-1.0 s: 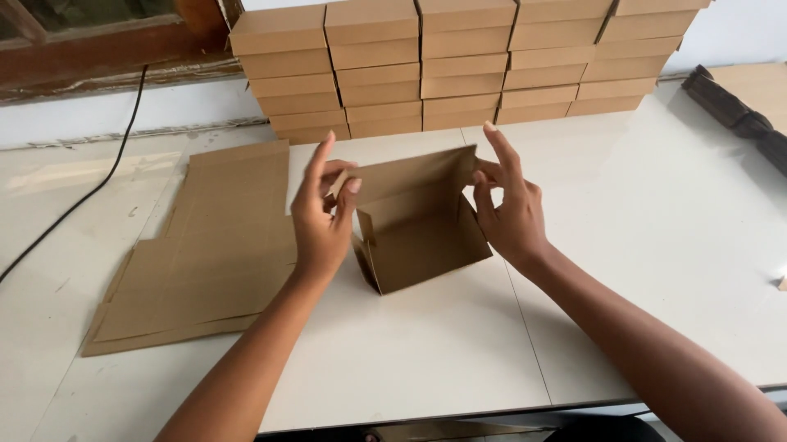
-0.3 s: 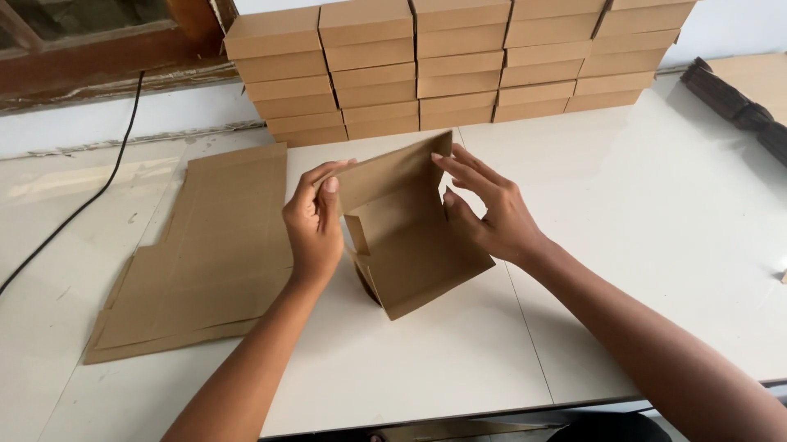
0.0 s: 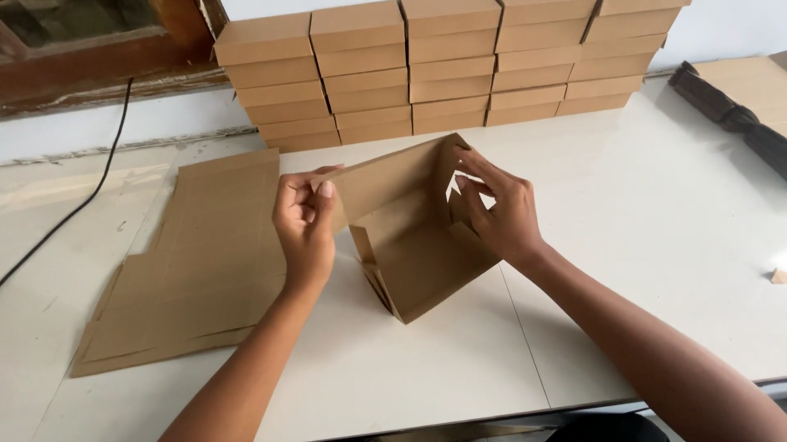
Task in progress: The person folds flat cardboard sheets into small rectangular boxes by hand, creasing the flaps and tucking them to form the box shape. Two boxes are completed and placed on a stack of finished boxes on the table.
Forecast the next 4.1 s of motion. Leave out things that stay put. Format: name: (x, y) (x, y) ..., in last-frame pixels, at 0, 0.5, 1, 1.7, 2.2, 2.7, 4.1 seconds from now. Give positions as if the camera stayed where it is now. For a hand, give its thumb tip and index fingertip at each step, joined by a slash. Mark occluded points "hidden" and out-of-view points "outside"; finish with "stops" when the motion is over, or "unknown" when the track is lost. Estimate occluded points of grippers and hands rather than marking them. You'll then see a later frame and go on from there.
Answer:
left hand: (326, 181)/(323, 180) (328, 178)/(330, 181) (348, 185)/(348, 162) (321, 177)/(328, 171) (360, 195)/(364, 186) (366, 165)/(353, 165) (354, 197)/(359, 167)
right hand: (464, 181)/(457, 150) (459, 188)/(451, 155) (461, 184)/(452, 158) (473, 168)/(443, 164) (442, 189)/(430, 183) (437, 198)/(441, 164) (466, 210)/(445, 166)

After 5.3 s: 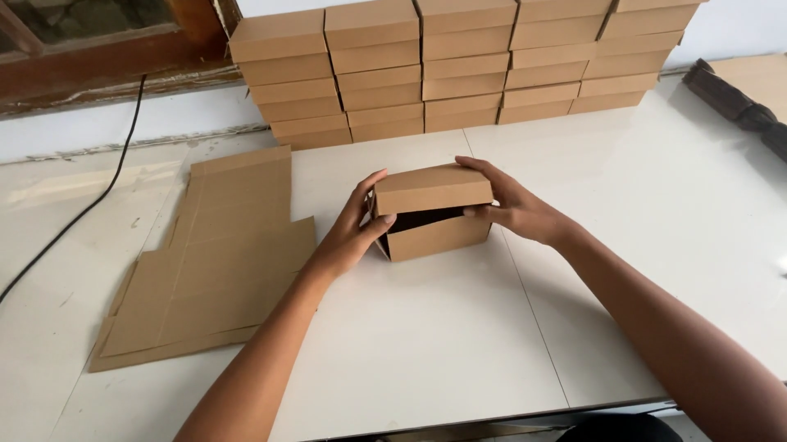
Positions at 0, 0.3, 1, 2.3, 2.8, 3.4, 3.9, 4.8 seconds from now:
brown cardboard box with hinged lid: (433, 212) (432, 207) (430, 210) (429, 200) (429, 195) (428, 196) (425, 194) (417, 183)
left hand: (396, 217)/(386, 167) (404, 247)/(384, 158) (376, 208)/(378, 170) (392, 223)/(388, 178) (391, 226)/(388, 177) (399, 226)/(390, 184) (386, 218)/(382, 183) (375, 205)/(371, 182)
right hand: (463, 215)/(454, 157) (474, 212)/(456, 159) (468, 207)/(454, 160) (470, 209)/(463, 158) (471, 220)/(459, 164) (475, 224)/(461, 171) (476, 217)/(469, 172) (468, 195)/(462, 174)

